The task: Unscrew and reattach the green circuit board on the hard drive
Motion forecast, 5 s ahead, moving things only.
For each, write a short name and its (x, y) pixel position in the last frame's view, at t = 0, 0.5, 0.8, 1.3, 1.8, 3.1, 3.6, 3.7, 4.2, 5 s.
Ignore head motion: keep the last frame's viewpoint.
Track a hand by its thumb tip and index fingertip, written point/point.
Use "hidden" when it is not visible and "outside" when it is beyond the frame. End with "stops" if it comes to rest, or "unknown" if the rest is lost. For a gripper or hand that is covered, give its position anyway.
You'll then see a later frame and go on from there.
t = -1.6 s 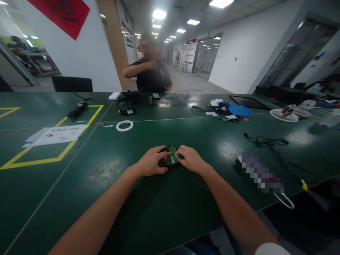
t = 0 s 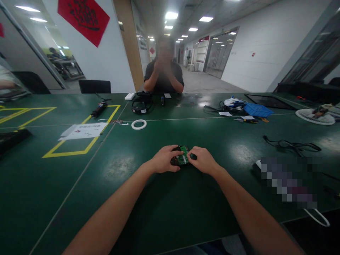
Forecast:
small dark-handled screwdriver: (192, 156) (204, 143) (203, 139) (198, 142) (197, 142) (198, 142) (198, 143) (198, 140) stops
right hand: (189, 157)/(189, 157) (201, 143)/(199, 135) (201, 142)/(203, 131) (195, 146)/(200, 133) (194, 147)/(199, 134) (196, 145)/(199, 135) (196, 145)/(200, 137) stops

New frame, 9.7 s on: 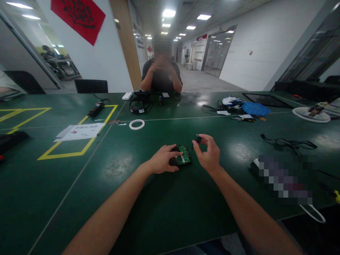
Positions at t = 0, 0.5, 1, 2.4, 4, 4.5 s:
black hard drive: (180, 157) (179, 157) (180, 157) (180, 156) (194, 143) (235, 133)
green circuit board: (183, 155) (183, 155) (183, 155) (183, 155) (196, 132) (238, 125)
small dark-handled screwdriver: (197, 141) (198, 141) (198, 140) (200, 143) (183, 163) (181, 162)
right hand: (196, 143)/(199, 134) (196, 144)/(199, 135) (197, 143)/(200, 135) (197, 141)/(201, 137) (203, 137)/(192, 134) (249, 125)/(231, 125)

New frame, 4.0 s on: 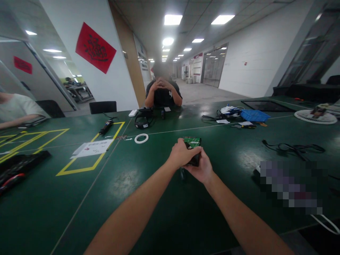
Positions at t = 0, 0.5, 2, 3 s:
black hard drive: (192, 153) (231, 142) (255, 142) (200, 162)
green circuit board: (192, 142) (232, 134) hidden (235, 148)
small dark-handled screwdriver: (183, 173) (181, 172) (177, 169) (158, 160)
right hand: (200, 147)/(189, 145) (242, 133)/(226, 134) (255, 133)/(251, 136) (206, 154)/(198, 154)

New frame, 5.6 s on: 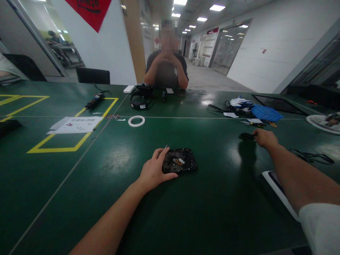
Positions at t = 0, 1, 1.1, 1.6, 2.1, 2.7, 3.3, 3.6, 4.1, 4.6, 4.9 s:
black hard drive: (180, 161) (179, 162) (180, 162) (179, 162) (179, 162) (179, 162) (174, 164) (167, 163) (168, 161) stops
green circuit board: (246, 137) (232, 137) (233, 138) (249, 137) (231, 137) (227, 144) (205, 150) (199, 144) (193, 159) (183, 159) (177, 162)
small dark-handled screwdriver: (165, 149) (165, 150) (165, 150) (165, 149) (164, 150) (164, 149) (161, 152) (155, 152) (154, 151) (152, 151) (151, 152)
left hand: (176, 174)/(169, 147) (176, 174)/(170, 148) (176, 174)/(170, 148) (176, 174)/(170, 148) (176, 174)/(169, 148) (176, 175)/(170, 149) (170, 176)/(168, 152) (162, 174)/(161, 151) (163, 172)/(161, 150) (162, 171)/(161, 148) (160, 163)/(161, 147)
right hand: (255, 137)/(253, 135) (240, 138)/(238, 134) (241, 139)/(239, 135) (253, 140)/(253, 137) (235, 139)/(233, 135) (233, 145)/(231, 143) (211, 152)/(210, 149) (202, 146)/(205, 145) (194, 149)/(193, 150) (188, 159)/(189, 149) (181, 163)/(183, 152)

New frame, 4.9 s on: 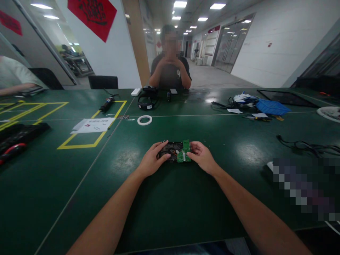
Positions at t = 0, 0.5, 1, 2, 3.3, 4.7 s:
small dark-handled screwdriver: (161, 144) (160, 145) (159, 146) (226, 142) (199, 149) (208, 143)
left hand: (168, 154)/(168, 141) (168, 153)/(168, 141) (169, 149)/(163, 138) (193, 158)/(191, 149) (181, 164)/(191, 154) (186, 161)/(189, 155)
right hand: (187, 153)/(189, 144) (188, 154)/(188, 144) (181, 163)/(179, 153) (225, 143)/(225, 144) (195, 148)/(193, 148) (206, 145)/(206, 138)

